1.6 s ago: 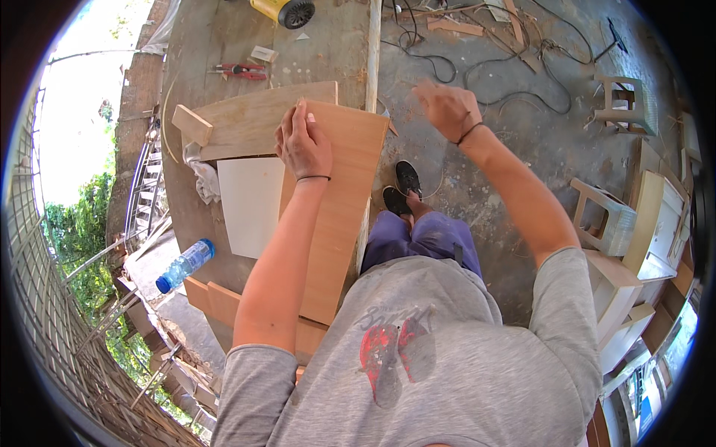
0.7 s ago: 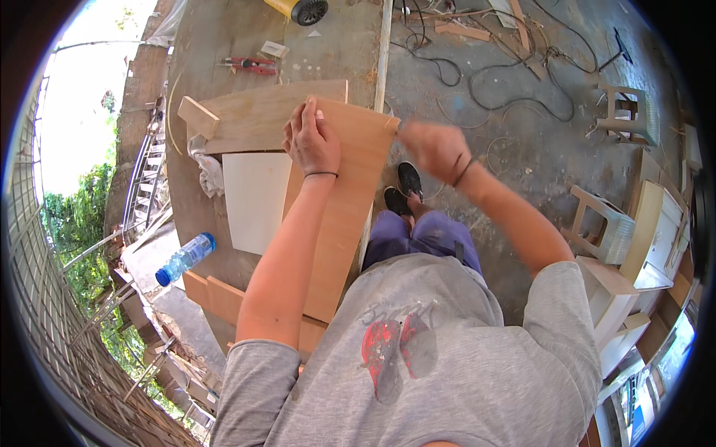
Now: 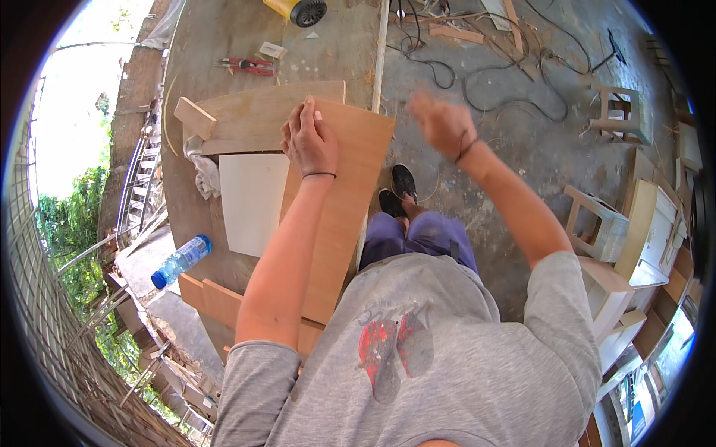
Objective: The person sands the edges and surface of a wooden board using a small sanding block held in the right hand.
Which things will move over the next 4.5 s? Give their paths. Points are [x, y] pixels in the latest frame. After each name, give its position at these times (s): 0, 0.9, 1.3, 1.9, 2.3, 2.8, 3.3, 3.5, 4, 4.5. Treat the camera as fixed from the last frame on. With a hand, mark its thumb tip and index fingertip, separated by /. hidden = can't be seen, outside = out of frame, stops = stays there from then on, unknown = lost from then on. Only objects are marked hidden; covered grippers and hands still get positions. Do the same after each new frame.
small flat metal scraper blade: [408, 105] [416, 100] [392, 120] [393, 138] [389, 143] [414, 100] [395, 114] [399, 116] [381, 177] [418, 97]
right hand: [412, 122]/[412, 118] [412, 111]/[418, 111] [403, 123]/[411, 121] [402, 144]/[403, 140] [401, 139]/[406, 137] [414, 113]/[420, 113] [406, 120]/[414, 118] [411, 124]/[416, 123] [398, 175]/[393, 170] [418, 123]/[421, 118]

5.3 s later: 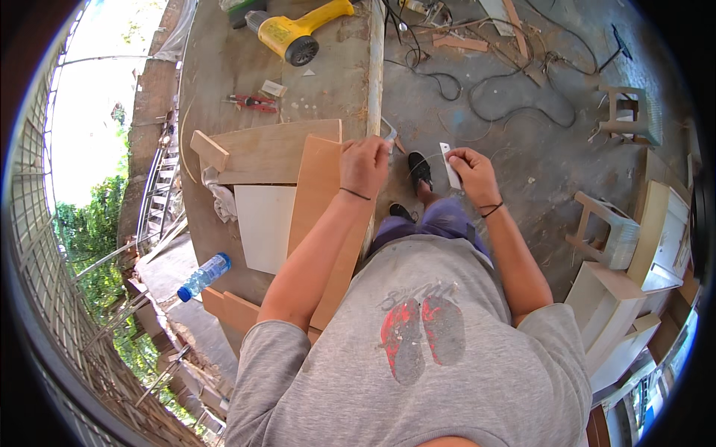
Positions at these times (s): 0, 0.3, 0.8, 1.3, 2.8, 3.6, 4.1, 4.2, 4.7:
small flat metal scraper blade: [450, 165] [439, 162] [396, 162] [394, 161] [382, 161] [382, 172] [389, 150] [387, 150] [381, 125]
left hand: [388, 150]/[386, 150] [380, 155]/[379, 156] [359, 151]/[357, 152] [359, 151]/[357, 152] [358, 151]/[353, 150] [350, 140]/[349, 139] [315, 225]/[297, 215] [313, 250]/[291, 241] [329, 233]/[306, 222]
right hand: [454, 157]/[450, 153] [443, 158]/[437, 153] [395, 173]/[393, 164] [396, 172]/[393, 160] [393, 175]/[383, 160] [393, 184]/[382, 175] [405, 164]/[385, 153] [400, 161]/[381, 150] [393, 137]/[374, 130]

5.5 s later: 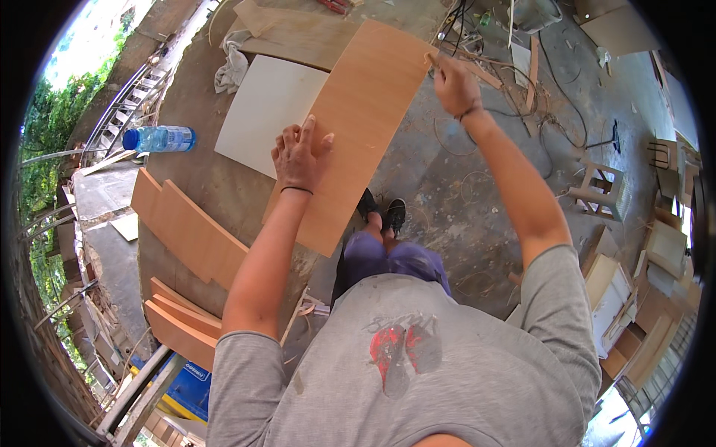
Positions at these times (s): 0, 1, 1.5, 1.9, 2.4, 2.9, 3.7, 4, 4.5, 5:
long light-brown wooden board: [351, 132] [347, 134] [347, 138] [344, 138] [346, 139] [346, 139] [346, 138] [346, 136] [342, 135] [337, 136]
small flat metal scraper blade: [432, 61] [411, 108] [408, 90] [323, 267] [426, 53] [320, 283] [372, 159] [324, 283] [331, 263] [338, 238]
left hand: [328, 139]/[311, 118] [332, 135]/[314, 113] [335, 134]/[316, 114] [330, 134]/[312, 115] [331, 134]/[314, 114] [334, 132]/[316, 112] [335, 126]/[315, 108] [337, 124]/[317, 107] [338, 124]/[317, 106] [329, 122]/[315, 106]
right hand: [436, 72]/[430, 62] [419, 124]/[408, 108] [415, 104]/[400, 90] [344, 267]/[329, 261] [434, 63]/[422, 47] [345, 279]/[326, 272] [378, 189]/[360, 176] [346, 274]/[325, 266] [349, 263]/[326, 253] [357, 248]/[335, 237]

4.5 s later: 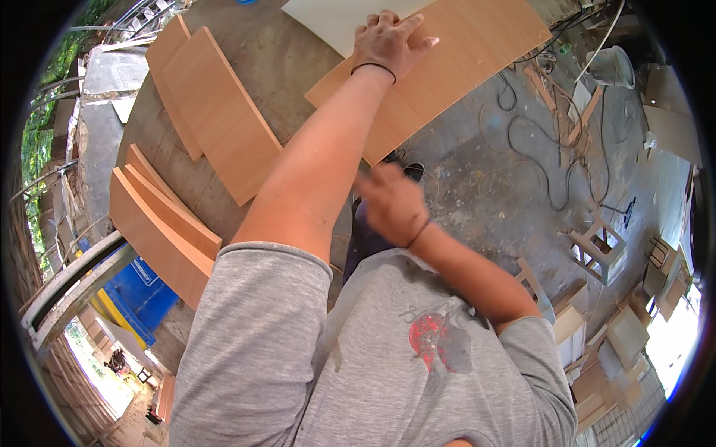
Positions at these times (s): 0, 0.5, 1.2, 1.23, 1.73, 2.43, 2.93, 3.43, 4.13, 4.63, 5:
small flat metal scraper blade: [359, 180] [382, 153] [380, 144] [380, 143] [379, 137] [392, 140] [384, 138] [378, 143] [387, 139] [408, 113] [476, 68]
left hand: [429, 42]/[413, 18] [419, 37]/[411, 18] [426, 36]/[416, 17] [425, 35]/[415, 17] [423, 37]/[411, 18] [425, 38]/[415, 19] [425, 37]/[415, 18] [426, 41]/[412, 18] [416, 38]/[409, 20] [412, 39]/[405, 21] [410, 41]/[403, 23]
right hand: [380, 188]/[359, 166] [398, 174]/[380, 150] [368, 191]/[348, 171] [367, 192]/[347, 172] [389, 171]/[373, 147] [401, 166]/[387, 142] [396, 164]/[380, 141] [395, 162]/[378, 142] [419, 152]/[395, 132] [430, 132]/[407, 115] [498, 77]/[481, 60]

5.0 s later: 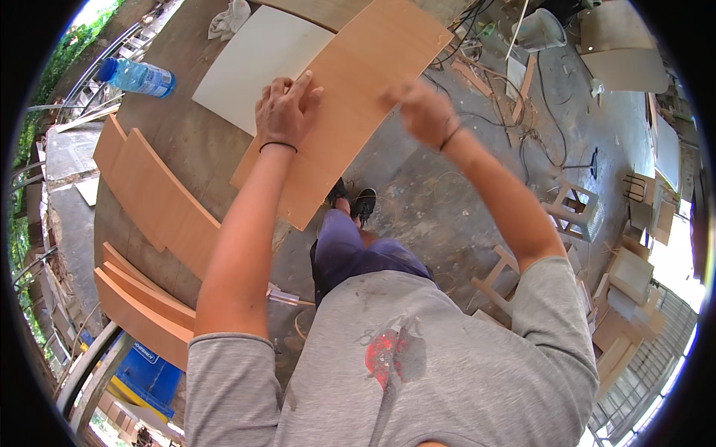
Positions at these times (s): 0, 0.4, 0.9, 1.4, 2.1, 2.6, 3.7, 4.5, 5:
long light-brown wooden board: [341, 107] [343, 105] [345, 103] [347, 100] [348, 99] [349, 99] [344, 90] [280, 90] [278, 99]
small flat metal scraper blade: [389, 97] [416, 66] [341, 161] [458, 39] [309, 217] [281, 248] [385, 249] [398, 242] [330, 211]
left hand: [320, 91]/[310, 73] [317, 94]/[307, 76] [319, 94]/[311, 76] [318, 94]/[312, 75] [323, 88]/[313, 70] [328, 86]/[318, 69] [366, 200]/[352, 179] [373, 166]/[362, 142] [342, 113]/[342, 105]
right hand: [414, 100]/[393, 88] [427, 75]/[407, 64] [367, 169]/[346, 158] [463, 49]/[458, 34] [319, 234]/[305, 217] [301, 253]/[281, 237] [382, 259]/[386, 242] [396, 238]/[398, 226] [334, 217]/[336, 212]

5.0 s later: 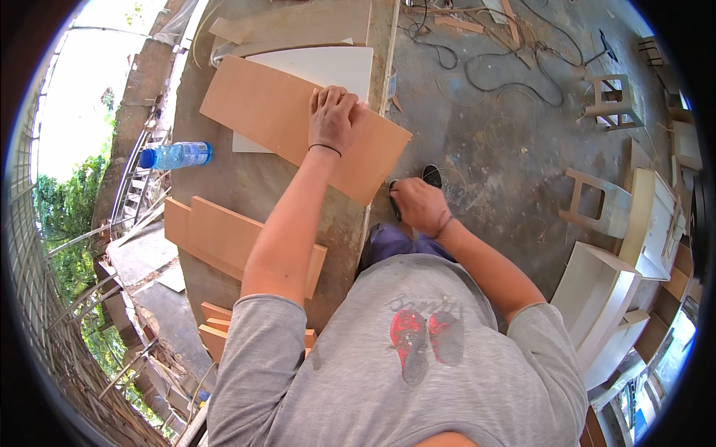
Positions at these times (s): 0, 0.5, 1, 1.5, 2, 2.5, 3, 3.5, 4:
small flat metal scraper blade: [392, 191] [416, 154] [383, 186] [412, 136] [411, 136] [418, 130] [413, 142] [413, 133] [411, 137]
left hand: [359, 107]/[355, 101] [362, 106]/[357, 101] [363, 110]/[355, 104] [369, 108]/[356, 102] [370, 110]/[356, 102] [370, 109]/[356, 101] [369, 110]/[357, 102] stops
right hand: [397, 194]/[397, 189] [418, 162]/[416, 156] [403, 185]/[396, 179] [422, 142]/[421, 138] [419, 143]/[421, 140] [425, 130]/[429, 130] [423, 150]/[419, 145] [420, 143]/[422, 140] [419, 143]/[421, 142]

